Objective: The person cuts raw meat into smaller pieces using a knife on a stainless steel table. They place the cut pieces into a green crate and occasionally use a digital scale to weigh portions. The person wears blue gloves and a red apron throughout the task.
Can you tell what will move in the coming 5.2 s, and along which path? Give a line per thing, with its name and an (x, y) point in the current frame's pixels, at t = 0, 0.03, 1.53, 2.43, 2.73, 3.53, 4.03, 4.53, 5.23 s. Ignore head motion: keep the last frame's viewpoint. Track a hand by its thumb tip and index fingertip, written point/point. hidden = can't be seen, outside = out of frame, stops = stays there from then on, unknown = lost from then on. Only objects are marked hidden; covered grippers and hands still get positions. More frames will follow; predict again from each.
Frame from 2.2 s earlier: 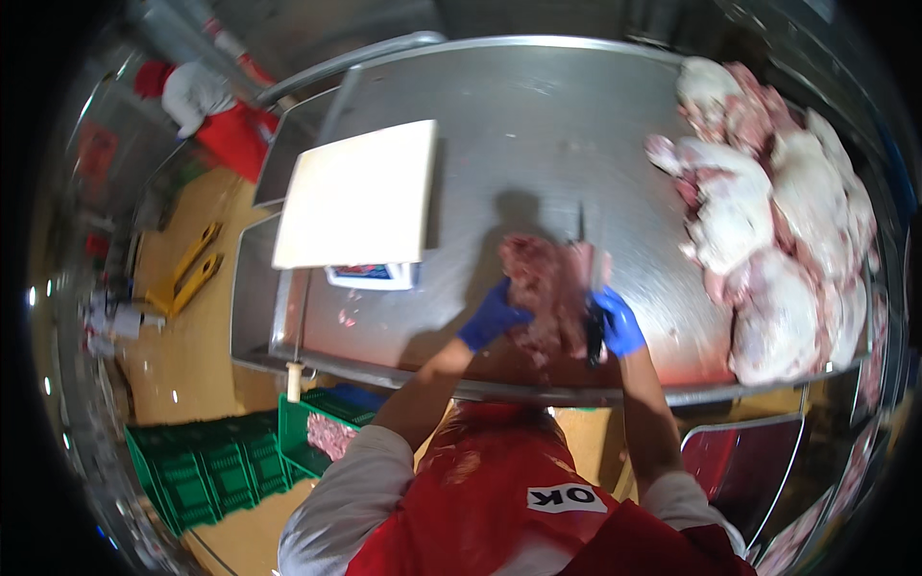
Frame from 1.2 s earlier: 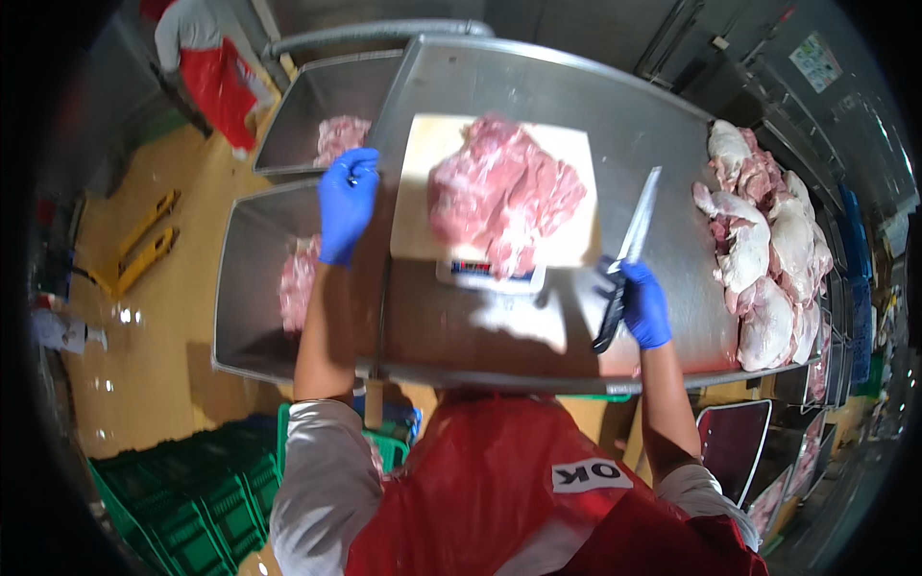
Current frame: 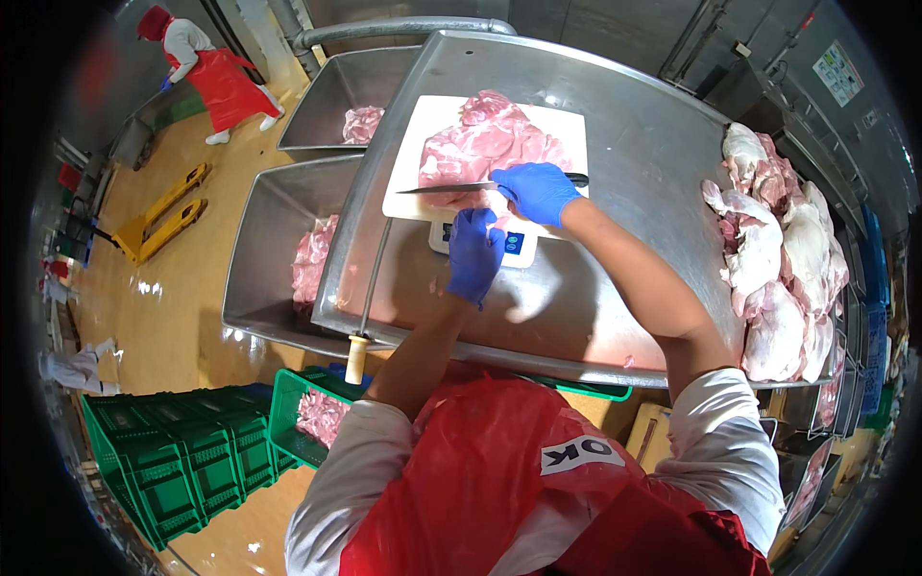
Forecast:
black-handled knife: (490, 184) (493, 186) (449, 160) (452, 198) (487, 232) (626, 267) (574, 175) (542, 119) (523, 211)
long fatty strip of meat: hidden hidden (412, 195) (356, 166) (351, 158) hidden hidden hidden hidden
left hand: (496, 229)/(492, 216) (498, 228)/(493, 218) (383, 179)/(389, 174) (317, 136)/(322, 137) (317, 115)/(323, 113) (401, 110)/(417, 76) (501, 99)/(498, 100) (484, 163)/(460, 127) (472, 132)/(483, 127)
right hand: (522, 194)/(509, 182) (517, 195)/(502, 182) (459, 177)/(465, 168) (461, 219)/(461, 213) (501, 254)/(503, 241) (617, 271)/(614, 283) (571, 163)/(564, 166) (533, 117)/(527, 120) (511, 217)/(512, 202)

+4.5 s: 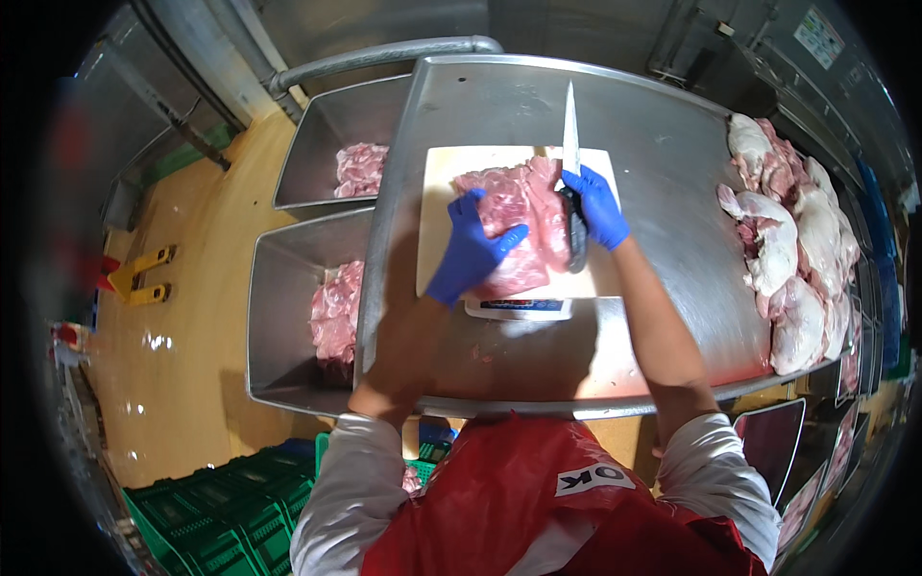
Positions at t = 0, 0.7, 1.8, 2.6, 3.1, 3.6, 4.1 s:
black-handled knife: (572, 173) (569, 285) (559, 282) (562, 273) (561, 284) (602, 266) (582, 283)
large boneless cut of pink meat: (511, 226) (525, 231) (531, 224) (521, 220) stops
left hand: (518, 232)/(487, 194) (500, 199)/(510, 188) (514, 227)/(518, 183) (528, 298)/(520, 284) (511, 292)/(505, 291) (549, 293)/(539, 276) (516, 304)/(502, 297)
right hand: (563, 172)/(556, 175) (559, 295)/(555, 275) (551, 287)/(548, 281) (576, 290)/(580, 286) (580, 295)/(576, 283) (621, 290)/(620, 276) (609, 288)/(601, 276)

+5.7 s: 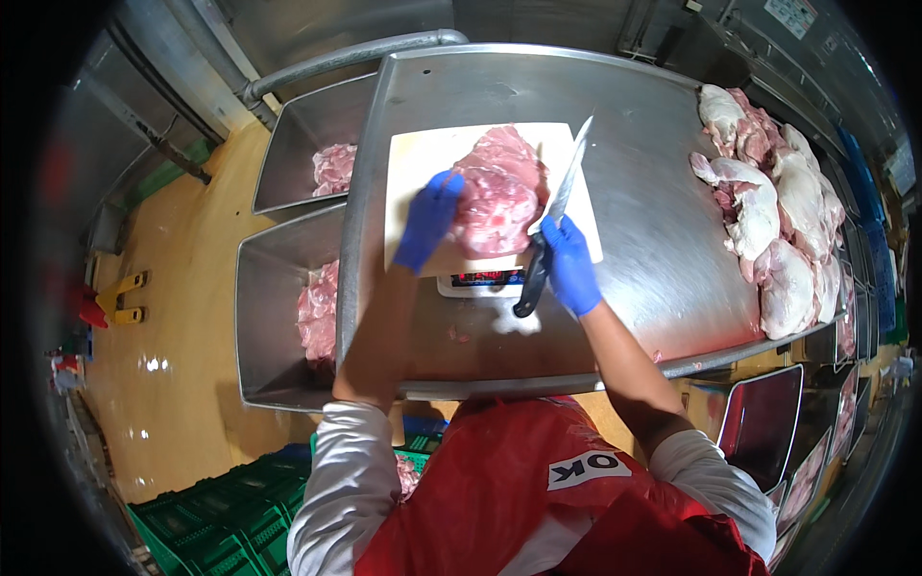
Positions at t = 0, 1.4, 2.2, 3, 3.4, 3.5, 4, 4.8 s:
black-handled knife: (553, 216) (528, 265) (573, 301) (561, 290) (510, 260) (468, 248) (605, 310) (577, 200)
small meat trimming: hidden hidden hidden (422, 265) (454, 258) (458, 263) (371, 235) hidden
left hand: (463, 188)/(456, 189) (477, 264)/(446, 239) (455, 276)/(439, 265) (428, 264)/(422, 261) (464, 258)/(453, 257) (466, 261)/(456, 263) (361, 230)/(363, 243) (498, 220)/(475, 196)
right hand: (544, 220)/(535, 221) (537, 292)/(541, 282) (598, 319)/(596, 310) (577, 306)/(576, 294) (539, 293)/(539, 277) (497, 277)/(496, 260) (622, 324)/(623, 315) (567, 203)/(558, 199)

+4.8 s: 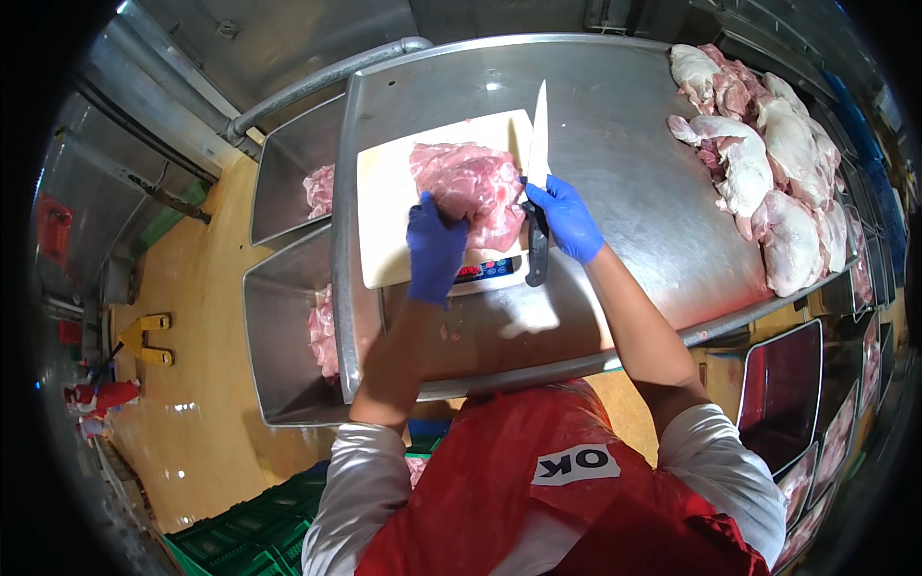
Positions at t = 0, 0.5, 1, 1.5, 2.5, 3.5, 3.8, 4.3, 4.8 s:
black-handled knife: (537, 183) (538, 185) (539, 206) (561, 122) (467, 223) (491, 254) (533, 286) (507, 280) (612, 261)
large boneless cut of pink meat: (470, 190) (467, 191) (470, 194) (485, 178) (486, 181) (494, 193) stops
pink meat slice: hidden hidden hidden hidden hidden (450, 246) (436, 248) (394, 262) (288, 168)
left hand: (462, 217)/(436, 197) (446, 217)/(440, 195) (454, 222)/(438, 206) (549, 242)/(530, 205) (439, 238)/(435, 224) (452, 269)/(445, 267) (417, 267)/(418, 262) (382, 265)/(390, 257) (250, 191)/(250, 183)
right hand: (527, 188)/(519, 185) (525, 193)/(516, 187) (531, 204)/(522, 199) (552, 121)/(548, 125) (483, 257)/(486, 246) (512, 279)/(514, 269) (570, 320)/(567, 305) (533, 304)/(532, 291) (605, 282)/(610, 291)

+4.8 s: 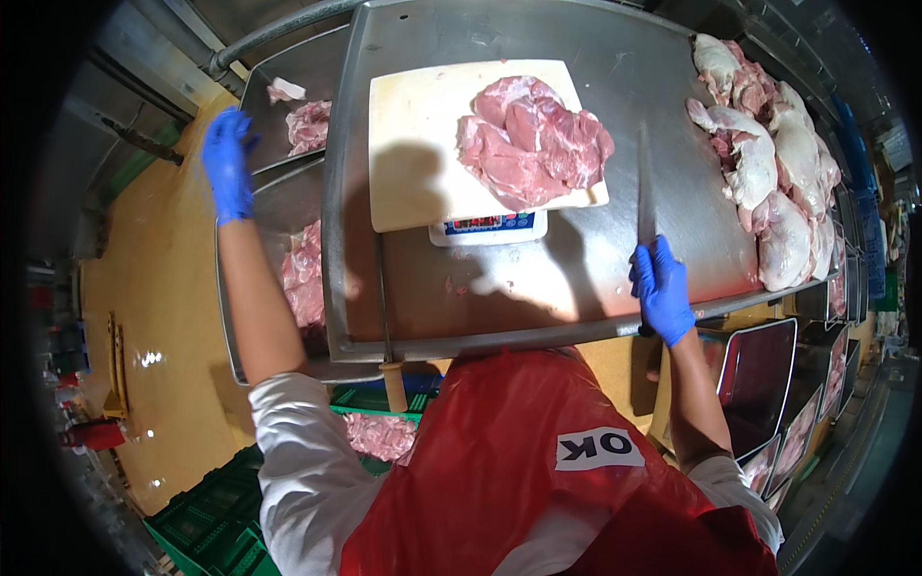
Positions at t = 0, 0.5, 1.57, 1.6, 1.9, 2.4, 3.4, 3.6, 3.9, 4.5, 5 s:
black-handled knife: (647, 230) (636, 175) (583, 109) (588, 116) (564, 132) (589, 145) (495, 191) (444, 169) (552, 239) (634, 214) (555, 171)
large boneless cut of pink meat: (533, 143) (533, 143) (512, 149) (511, 148) (504, 141) (499, 130) stops
small meat trimming: hidden hidden hidden hidden hidden hidden (432, 190) (430, 190) (349, 190) hidden hidden
left hand: (237, 116)/(238, 108) (414, 126)/(399, 107) (465, 136)/(446, 126) (462, 140)/(440, 130) (496, 97)/(505, 81) (428, 110)/(426, 97) (417, 201)/(410, 195) (415, 200)/(408, 192) (329, 168)/(333, 171) (365, 28)/(358, 13) (504, 87)/(507, 80)
right hand: (638, 250)/(640, 260) (632, 177)/(618, 169) (572, 114)/(563, 117) (580, 116)/(571, 121) (554, 131)/(545, 131) (579, 161)/(577, 159) (522, 225)/(525, 211) (467, 200)/(470, 187) (580, 262)/(579, 249) (628, 215)/(616, 218) (546, 170)/(540, 158)

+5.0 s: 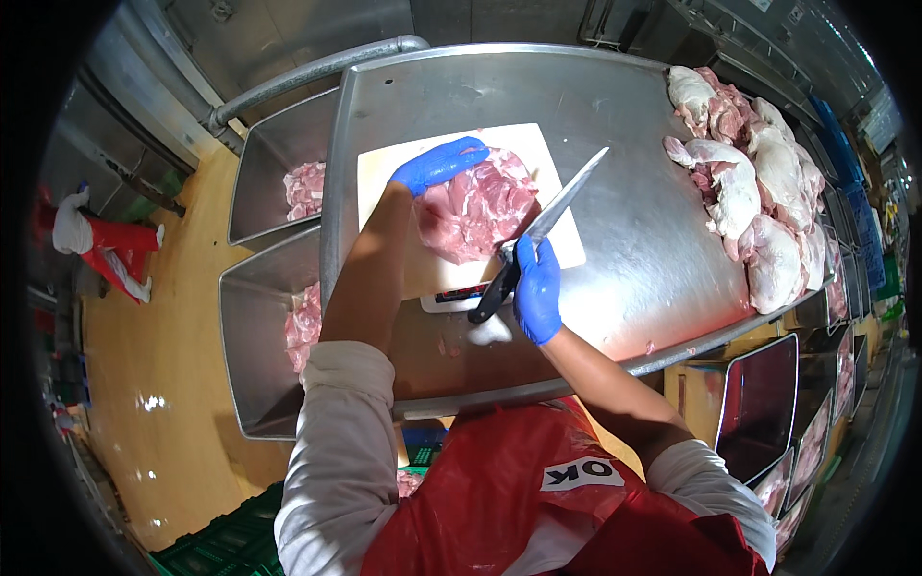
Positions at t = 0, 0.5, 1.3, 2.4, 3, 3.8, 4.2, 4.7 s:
black-handled knife: (532, 238) (506, 177) (562, 196) (628, 224) (619, 294) (622, 307) (525, 200) (565, 237)
large boneless cut of pink meat: (477, 204) (480, 235) (479, 230) (558, 296) (588, 340) (544, 280) (464, 205) (449, 206)
left hand: (481, 157)/(484, 148) (450, 221)/(438, 217) (422, 217)/(416, 207) (534, 343)/(489, 297) (575, 389)/(593, 363) (488, 307)/(494, 274) (439, 220)/(439, 199) (348, 190)/(349, 191)
right hand: (522, 238)/(517, 226) (499, 182)/(494, 185) (562, 189)/(547, 197) (571, 280)/(591, 237) (577, 355)/(584, 323) (624, 253)/(601, 271) (517, 173)/(503, 185) (566, 202)/(551, 223)

